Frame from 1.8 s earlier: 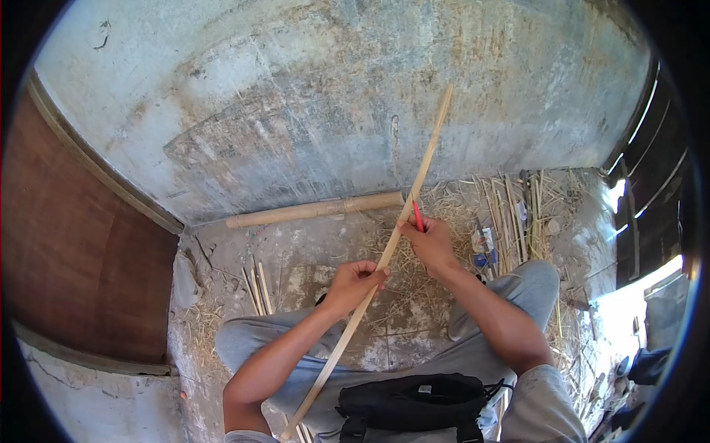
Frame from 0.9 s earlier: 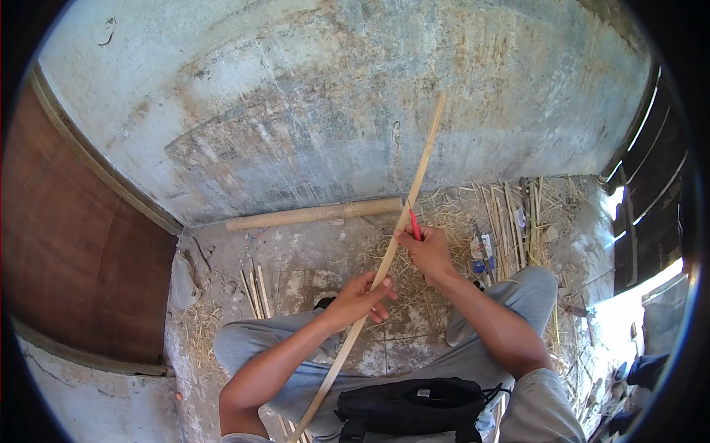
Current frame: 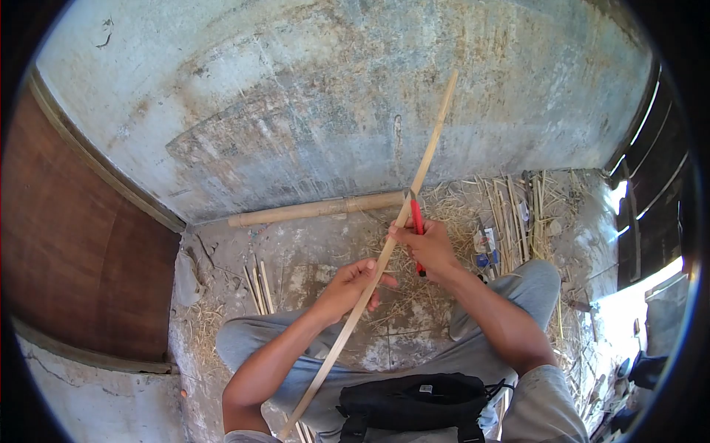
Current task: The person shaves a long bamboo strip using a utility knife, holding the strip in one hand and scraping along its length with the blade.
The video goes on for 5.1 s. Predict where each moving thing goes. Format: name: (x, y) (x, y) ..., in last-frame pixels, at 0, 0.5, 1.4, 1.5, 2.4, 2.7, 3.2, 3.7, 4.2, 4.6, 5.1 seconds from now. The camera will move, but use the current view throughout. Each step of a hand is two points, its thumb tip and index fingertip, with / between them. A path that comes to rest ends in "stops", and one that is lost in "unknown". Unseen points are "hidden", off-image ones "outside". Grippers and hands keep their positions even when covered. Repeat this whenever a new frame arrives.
long flat bamboo strip: (383, 259) (384, 257) (383, 255) (384, 254) (387, 256) (390, 259) (413, 237) (353, 270) (306, 293) stops
long flat bamboo strip: (268, 299) (268, 299) (268, 299) (268, 299) (268, 299) (268, 299) (268, 299) (268, 299) (281, 302) (245, 298) (116, 257)
red utility knife: (418, 225) (427, 220) (419, 216) (419, 216) (420, 219) (422, 216) (479, 193) (475, 199) (487, 199) (488, 209) (485, 206)
left hand: (375, 263)/(390, 267) (374, 295)/(383, 288) (373, 283)/(381, 283) (373, 283)/(381, 283) (380, 293)/(382, 285) (391, 302)/(387, 285) (328, 349)/(314, 330) unknown
right hand: (391, 232)/(392, 231) (403, 219)/(402, 216) (404, 220)/(400, 226) (403, 221)/(399, 226) (401, 224)/(400, 231) (403, 223)/(404, 230) (458, 185)/(454, 192) (458, 186)/(450, 192) (473, 184)/(467, 192) (468, 196)/(459, 203) (464, 197)/(456, 204)

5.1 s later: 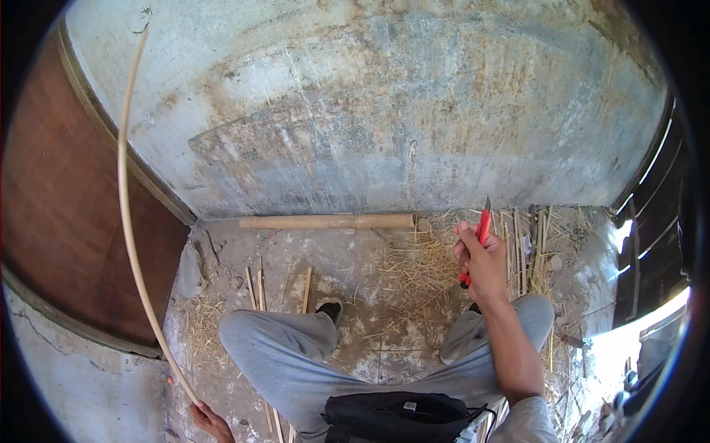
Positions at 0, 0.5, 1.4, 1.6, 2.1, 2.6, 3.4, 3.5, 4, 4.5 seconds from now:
long flat bamboo strip: (129, 238) (204, 206) (230, 188) (231, 187) (318, 203) (395, 237) (416, 239) (414, 239) (419, 225) (425, 230)
red utility knife: (481, 235) (473, 239) (452, 250) (453, 251) (449, 253) (438, 264) (489, 223) (487, 221) (478, 216) (465, 227)
left hand: (198, 401)/(204, 404) (212, 377)/(218, 380) (236, 368)/(240, 367) (239, 368)/(243, 366) (278, 386)/(287, 380) (316, 380)/(329, 377) (348, 267)/(342, 259) (355, 264)/(349, 247) (364, 248)/(364, 241) (347, 241)/(347, 237)
right hand: (463, 225)/(455, 231) (455, 231)/(447, 236) (433, 243)/(427, 249) (431, 246)/(426, 250) (425, 250)/(419, 254) (413, 260)/(407, 252) (471, 207)/(469, 207) (469, 205)/(469, 206) (460, 205)/(458, 199) (443, 218)/(444, 209)

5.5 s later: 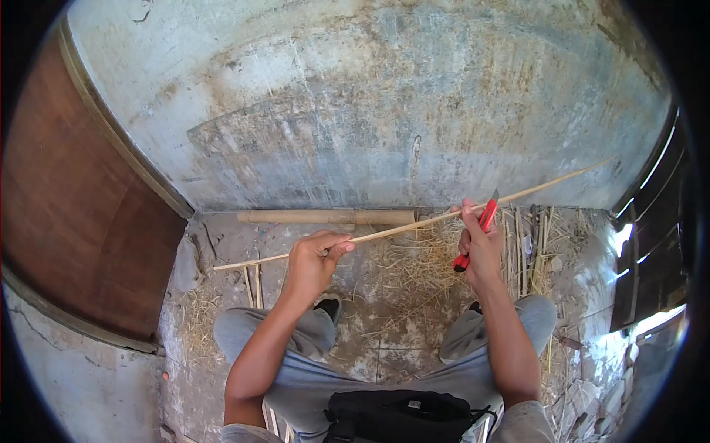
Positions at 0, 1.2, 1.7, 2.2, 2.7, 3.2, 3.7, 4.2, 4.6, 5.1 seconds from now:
long flat bamboo strip: (413, 225) (411, 230) (407, 234) (413, 236) (412, 238) (407, 241) (414, 233) (423, 231) (424, 228) (430, 229)
left hand: (349, 246)/(347, 237) (357, 251)/(350, 244) (356, 255)/(355, 246) (367, 256)/(361, 250) (371, 258)/(368, 242) (371, 261)/(369, 251) (360, 258)/(362, 251) (368, 258)/(362, 243) (363, 254)/(359, 240) (368, 258)/(359, 248)
right hand: (466, 209)/(464, 205) (465, 212)/(466, 207) (467, 211)/(468, 209) (475, 206)/(473, 214) (475, 207)/(477, 222) (477, 207)/(479, 224) (472, 212)/(469, 206) (475, 210)/(472, 201) (471, 211)/(466, 202) (471, 211)/(466, 202)

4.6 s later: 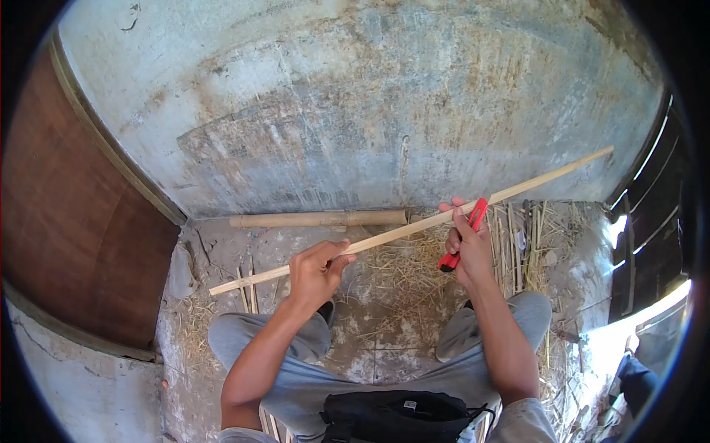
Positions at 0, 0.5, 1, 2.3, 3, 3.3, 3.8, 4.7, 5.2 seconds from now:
long flat bamboo strip: (412, 228) (417, 228) (411, 228) (409, 242) (394, 261) (395, 260) (370, 256) (360, 264) (362, 269)
red utility knife: (472, 225) (474, 224) (472, 224) (398, 275) (434, 242) (434, 239) (404, 245) (373, 275) (380, 273)
left hand: (351, 256)/(347, 242) (357, 259)/(348, 250) (350, 256)/(343, 249) (384, 292)/(390, 280) (370, 318)/(372, 321) (372, 309)/(373, 311) (360, 273)/(372, 286) (349, 285)/(356, 301) (354, 283)/(357, 299)
right hand: (459, 209)/(454, 201) (459, 209)/(454, 200) (448, 213)/(451, 201) (379, 289)/(375, 289) (410, 237)/(408, 239) (410, 234)/(411, 240) (400, 249)/(404, 237) (369, 279)/(372, 270) (375, 278)/(382, 268)

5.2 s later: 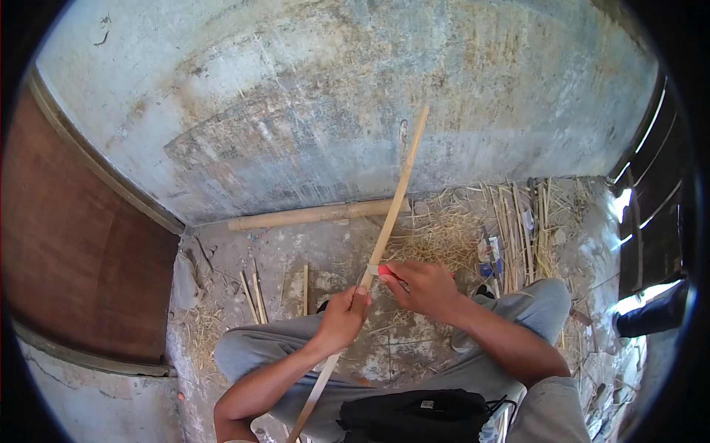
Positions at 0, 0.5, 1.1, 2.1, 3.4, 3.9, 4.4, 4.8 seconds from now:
long flat bamboo strip: (371, 271) (370, 273) (378, 272) (383, 269) (382, 275) (396, 287) (379, 269) (392, 272)
red utility knife: (390, 275) (394, 263) (414, 233) (428, 219) (425, 219) (468, 182) (421, 225) (432, 221)
left hand: (364, 288)/(368, 303) (367, 287)/(371, 301) (368, 296)/(371, 313) (368, 300)/(372, 317) (369, 305)/(369, 322) (371, 320)/(368, 334) (366, 295)/(369, 317) (375, 301)/(379, 322)
right hand: (386, 281)/(393, 269) (390, 267)/(394, 258) (408, 234)/(411, 228) (421, 220)/(422, 213) (419, 220)/(422, 216) (463, 182)/(463, 190) (416, 225)/(417, 226) (422, 219)/(423, 223)

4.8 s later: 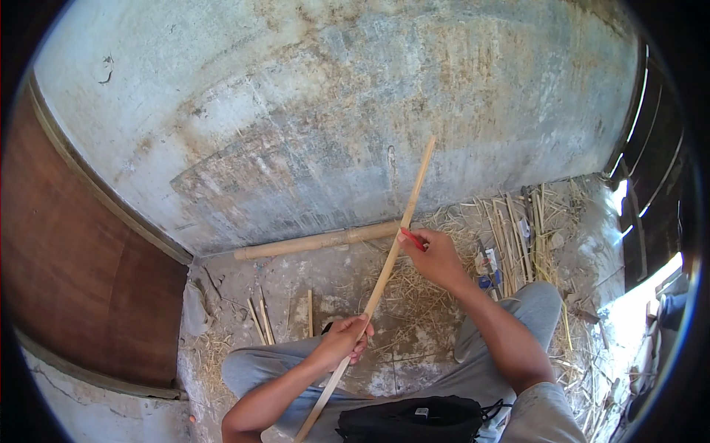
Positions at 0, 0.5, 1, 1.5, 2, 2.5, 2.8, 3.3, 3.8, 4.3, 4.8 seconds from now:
long flat bamboo strip: (378, 288) (377, 289) (369, 299) (378, 298) (360, 276) (356, 276) (362, 274) (362, 273) (370, 270) (381, 276) (386, 274)
red utility knife: (413, 239) (412, 242) (406, 262) (406, 260) (387, 274) (380, 274) (380, 275) (383, 266) (398, 245) (423, 219) (427, 220)
left hand: (365, 315)/(370, 334) (366, 315)/(374, 331) (359, 307)/(377, 324) (365, 312)/(378, 329) (352, 308)/(363, 321) (346, 310)/(358, 315) (348, 311)/(356, 304) (350, 314)/(355, 300) (354, 315)/(360, 302) (360, 320)/(364, 308) (362, 322)/(368, 313)
right hand: (402, 238)/(406, 241) (402, 246)/(408, 242) (383, 263)/(387, 269) (390, 261)/(394, 274) (384, 277)/(387, 267) (378, 277)/(379, 270) (377, 279)/(379, 268) (381, 274)/(386, 261) (393, 249)/(400, 242) (419, 222)/(424, 220) (422, 224)/(429, 219)

